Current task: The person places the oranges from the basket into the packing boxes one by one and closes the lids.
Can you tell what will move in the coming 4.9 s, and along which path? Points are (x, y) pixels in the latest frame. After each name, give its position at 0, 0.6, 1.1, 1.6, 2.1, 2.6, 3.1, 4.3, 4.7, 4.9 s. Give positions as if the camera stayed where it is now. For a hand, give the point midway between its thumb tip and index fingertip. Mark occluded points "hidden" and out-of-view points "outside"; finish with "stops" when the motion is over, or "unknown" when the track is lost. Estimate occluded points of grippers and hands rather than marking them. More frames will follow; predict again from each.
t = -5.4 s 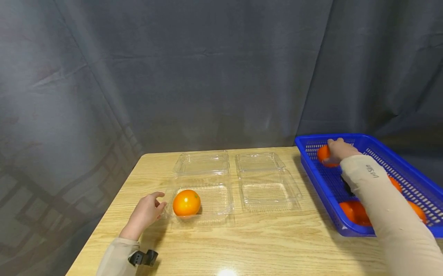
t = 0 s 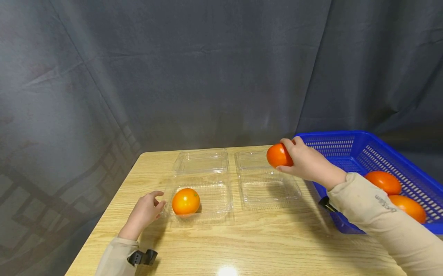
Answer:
red-orange fruit: hidden (270, 162) (262, 167) (252, 171) (244, 177) (236, 182) (229, 187) (215, 197) stops

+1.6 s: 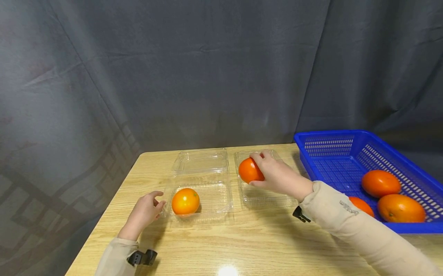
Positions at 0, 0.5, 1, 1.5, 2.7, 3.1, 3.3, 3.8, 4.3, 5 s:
red-orange fruit: (251, 171) (243, 177) (235, 182) (228, 187) (214, 196) (214, 197) stops
right hand: (254, 172) (244, 179) (236, 184) (228, 189) (214, 198) stops

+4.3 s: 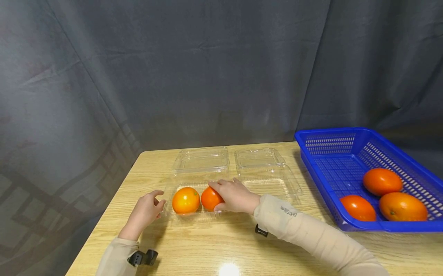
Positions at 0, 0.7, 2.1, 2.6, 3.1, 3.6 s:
right hand: (213, 199) (212, 199) (246, 189) (269, 178) (290, 170) (310, 164)

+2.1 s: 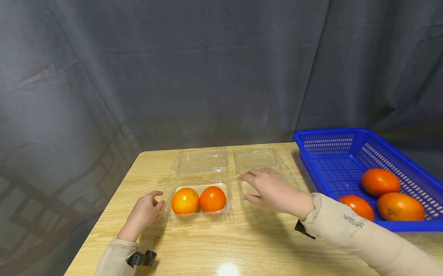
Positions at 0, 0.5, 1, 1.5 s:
right hand: (245, 189) (268, 178) (289, 171) (309, 164)

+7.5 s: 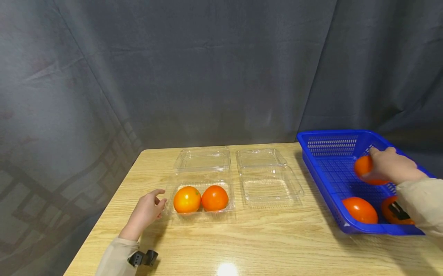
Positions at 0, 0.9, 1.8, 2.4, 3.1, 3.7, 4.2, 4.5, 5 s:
orange: hidden hidden (347, 161) (337, 160) (327, 160) (316, 161) (306, 162) (301, 163) (292, 166)

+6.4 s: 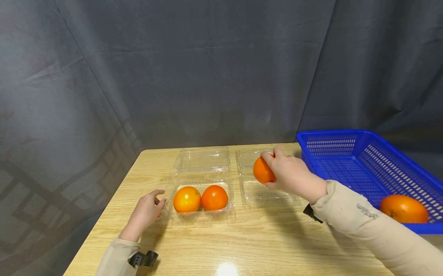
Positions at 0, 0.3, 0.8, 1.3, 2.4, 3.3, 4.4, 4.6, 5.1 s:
orange: (266, 170) (262, 171) (256, 173) (250, 173) (236, 176) (228, 174) (219, 176) (218, 179) (218, 180)
right hand: (268, 172) (264, 173) (258, 175) (250, 178) (235, 178) (228, 176) (218, 176) stops

